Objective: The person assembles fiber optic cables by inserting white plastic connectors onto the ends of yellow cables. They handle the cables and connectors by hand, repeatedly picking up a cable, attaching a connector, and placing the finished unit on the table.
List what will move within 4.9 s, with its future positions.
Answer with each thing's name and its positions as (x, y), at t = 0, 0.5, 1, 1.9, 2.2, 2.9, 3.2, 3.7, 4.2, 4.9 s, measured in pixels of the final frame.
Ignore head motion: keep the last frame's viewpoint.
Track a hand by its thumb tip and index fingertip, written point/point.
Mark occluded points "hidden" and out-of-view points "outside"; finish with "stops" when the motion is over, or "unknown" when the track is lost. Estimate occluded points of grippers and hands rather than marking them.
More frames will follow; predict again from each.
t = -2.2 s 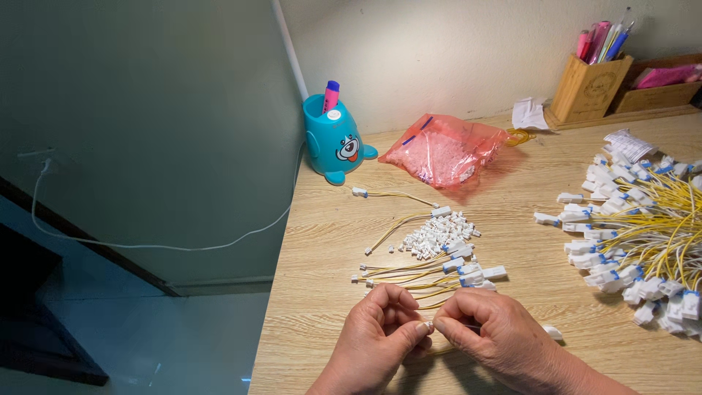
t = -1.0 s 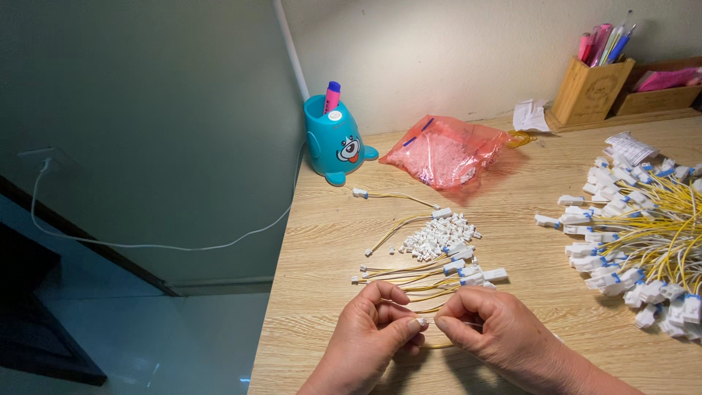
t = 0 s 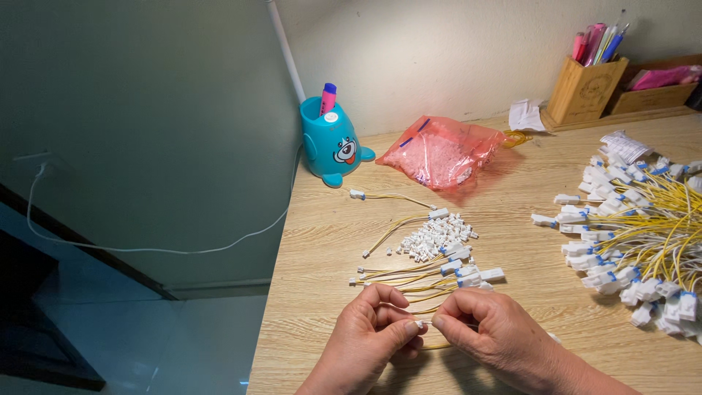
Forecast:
yellow and white cable with blue-white plug: (448, 346) (448, 346) (449, 346) (446, 350) (446, 350) (451, 353) (452, 352) (449, 345) (485, 343) (478, 347)
right hand: (435, 321)/(448, 336) (441, 320)/(450, 332) (441, 320)/(452, 334) (438, 326)/(450, 338) (438, 327)/(448, 337) (431, 327)/(440, 338) (435, 324)/(442, 333) (437, 325)/(434, 311) (564, 314)/(556, 306) (533, 351)/(524, 317)

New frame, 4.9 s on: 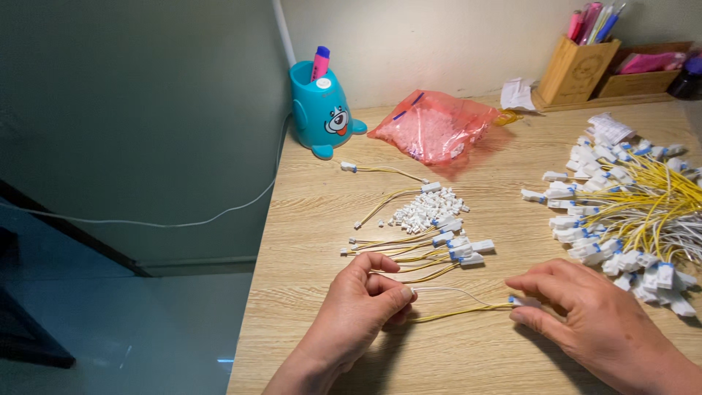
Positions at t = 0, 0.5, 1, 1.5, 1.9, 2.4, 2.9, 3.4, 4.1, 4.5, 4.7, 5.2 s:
yellow and white cable with blue-white plug: (467, 312) (466, 311) (426, 304) (429, 304) (431, 292) (428, 292) (426, 291) (426, 291) (427, 293) (427, 294) (429, 294) (427, 303)
small white plastic connector: (412, 291) (410, 291) (409, 290) (411, 292) (412, 291) (414, 293) (414, 293) (414, 293) (414, 296) (416, 297) (418, 297) (421, 304)
left hand: (411, 292)/(397, 272) (409, 294)/(396, 274) (409, 293)/(394, 271) (411, 293)/(394, 270) (414, 290)/(396, 270) (414, 293)/(397, 273) (412, 291)/(397, 272) (412, 292)/(397, 273) (412, 294)/(399, 276) (415, 297)/(402, 278) (415, 298)/(401, 277) (420, 303)/(406, 280)
right hand: (517, 317)/(509, 285) (527, 245)/(522, 229) (416, 327)/(412, 313) (436, 308)/(437, 308) (431, 298)/(437, 298) (434, 290)/(438, 297) (433, 289)/(437, 300) (428, 294)/(437, 298) (432, 289)/(442, 301) (428, 290)/(446, 303) (430, 287)/(445, 298) (425, 296)/(446, 307)

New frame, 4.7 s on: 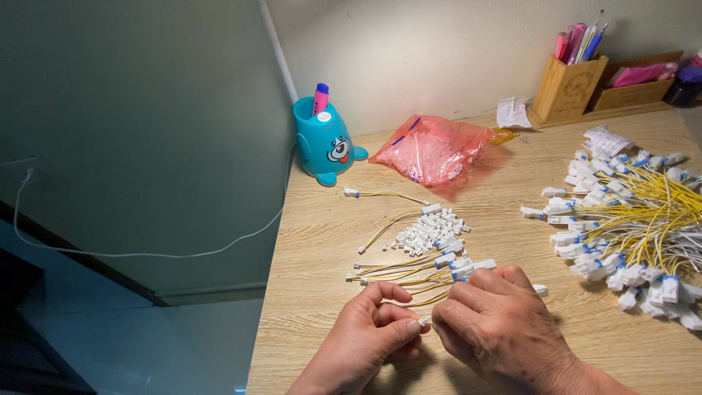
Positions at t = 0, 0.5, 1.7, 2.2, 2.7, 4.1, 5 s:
yellow and white cable with blue-white plug: (433, 319) (432, 328) (442, 286) (444, 286) (438, 279) (442, 304) (431, 315)
small white plastic connector: (423, 321) (426, 329) (385, 302) (382, 297) (376, 290) (383, 310) (374, 318)
left hand: (420, 323)/(406, 302) (426, 328)/(411, 305) (383, 305)/(388, 295) (386, 306)/(390, 289) (380, 294)/(382, 283) (385, 309)/(388, 303) (371, 319)/(373, 312)
right hand: (433, 312)/(448, 323) (427, 322)/(449, 332) (481, 287)/(469, 286) (484, 287)/(480, 272) (490, 277)/(480, 256) (497, 307)/(503, 310) (486, 320)/(485, 318)

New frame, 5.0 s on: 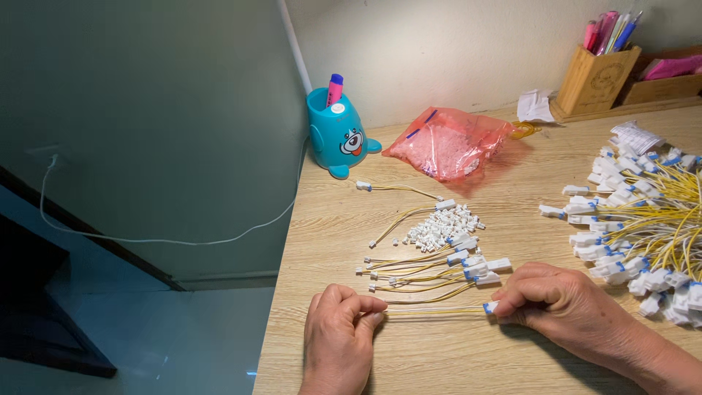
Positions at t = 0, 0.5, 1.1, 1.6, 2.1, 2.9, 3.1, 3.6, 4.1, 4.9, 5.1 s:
yellow and white cable with blue-white plug: (442, 312) (439, 311) (441, 309) (439, 307) (439, 305) (435, 298) stops
yellow and white cable with blue-white plug: hidden hidden hidden hidden hidden hidden hidden hidden (694, 179) (603, 190) (517, 264)
left hand: (381, 312)/(383, 306) (380, 313)/(384, 308) (377, 311)/(380, 308) (374, 307)/(378, 305) (376, 307)/(377, 304) (372, 301)/(367, 285) (358, 290)/(359, 274) (411, 299)/(400, 256) (503, 270)/(502, 299) (581, 270)/(540, 216) (515, 277)/(520, 258)
right hand: (499, 319)/(498, 317) (503, 310)/(492, 310) (503, 309)/(492, 278) (502, 310)/(493, 285) (502, 304)/(490, 274) (596, 202)/(591, 194) (577, 216)/(579, 206) (661, 136)/(672, 126) (671, 153)/(660, 139) (677, 159)/(674, 149) (541, 244)/(513, 254)

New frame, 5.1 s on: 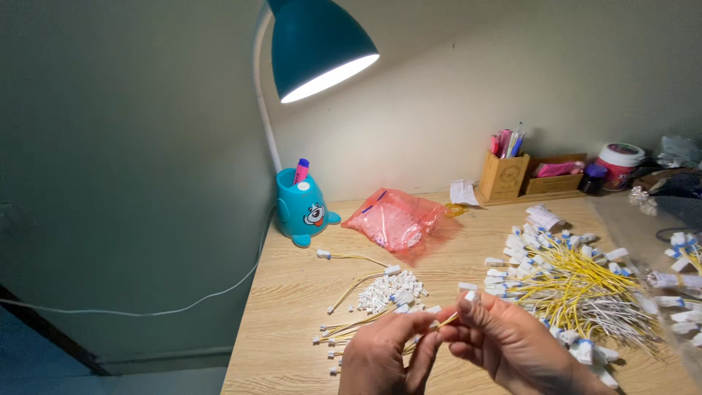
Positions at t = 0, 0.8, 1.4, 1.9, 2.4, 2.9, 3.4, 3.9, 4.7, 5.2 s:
yellow and white cable with blue-white plug: (444, 321) (414, 372) (417, 378) (413, 387) (403, 389) (401, 388) (405, 387) (403, 388) (397, 392) (398, 393)
small white plastic connector: (351, 309) (351, 309) (351, 309) (351, 309) (351, 309) (351, 309) (349, 306) (348, 302) (360, 375) (357, 374)
left hand: (439, 331)/(442, 315) (402, 359)/(410, 393) (384, 386)/outside (360, 387)/outside (364, 382)/(368, 394) (375, 383)/(364, 381) (357, 301)/(349, 297) (344, 301)/(342, 304) (363, 374)/(362, 365) (356, 374)/(359, 367)
right hand: (463, 305)/(444, 314) (446, 349)/(434, 346) (461, 351)/(458, 350) (456, 366)/(461, 379) (410, 374)/(402, 370) (382, 383)/(386, 386) (384, 379)/(389, 383) (382, 379)/(390, 384) (385, 377)/(388, 385) (388, 373)/(391, 382)

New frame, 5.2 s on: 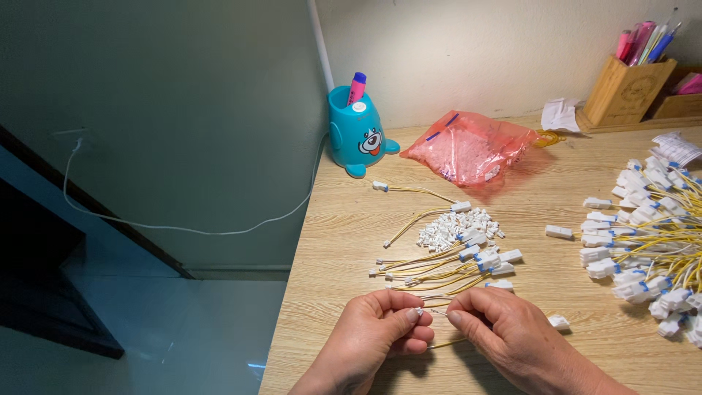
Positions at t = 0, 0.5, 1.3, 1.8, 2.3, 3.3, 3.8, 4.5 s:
yellow and white cable with blue-white plug: (463, 336) (472, 347) stops
small white plastic connector: (418, 312) (427, 312) (429, 316) (432, 320) (434, 325) (437, 322) (438, 320) (439, 317)
left hand: (418, 312)/(421, 305) (429, 314)/(426, 307) (428, 318)/(424, 308) (436, 322)/(428, 308) (437, 328)/(430, 310) (438, 323)/(433, 316) (438, 320)/(437, 323) (438, 317)/(436, 319)
right hand: (454, 315)/(455, 323) (451, 316)/(455, 326) (451, 321)/(457, 324) (455, 325)/(462, 331) (454, 329)/(459, 334) (449, 326)/(454, 334) (450, 324)/(454, 329) (444, 322)/(449, 326)

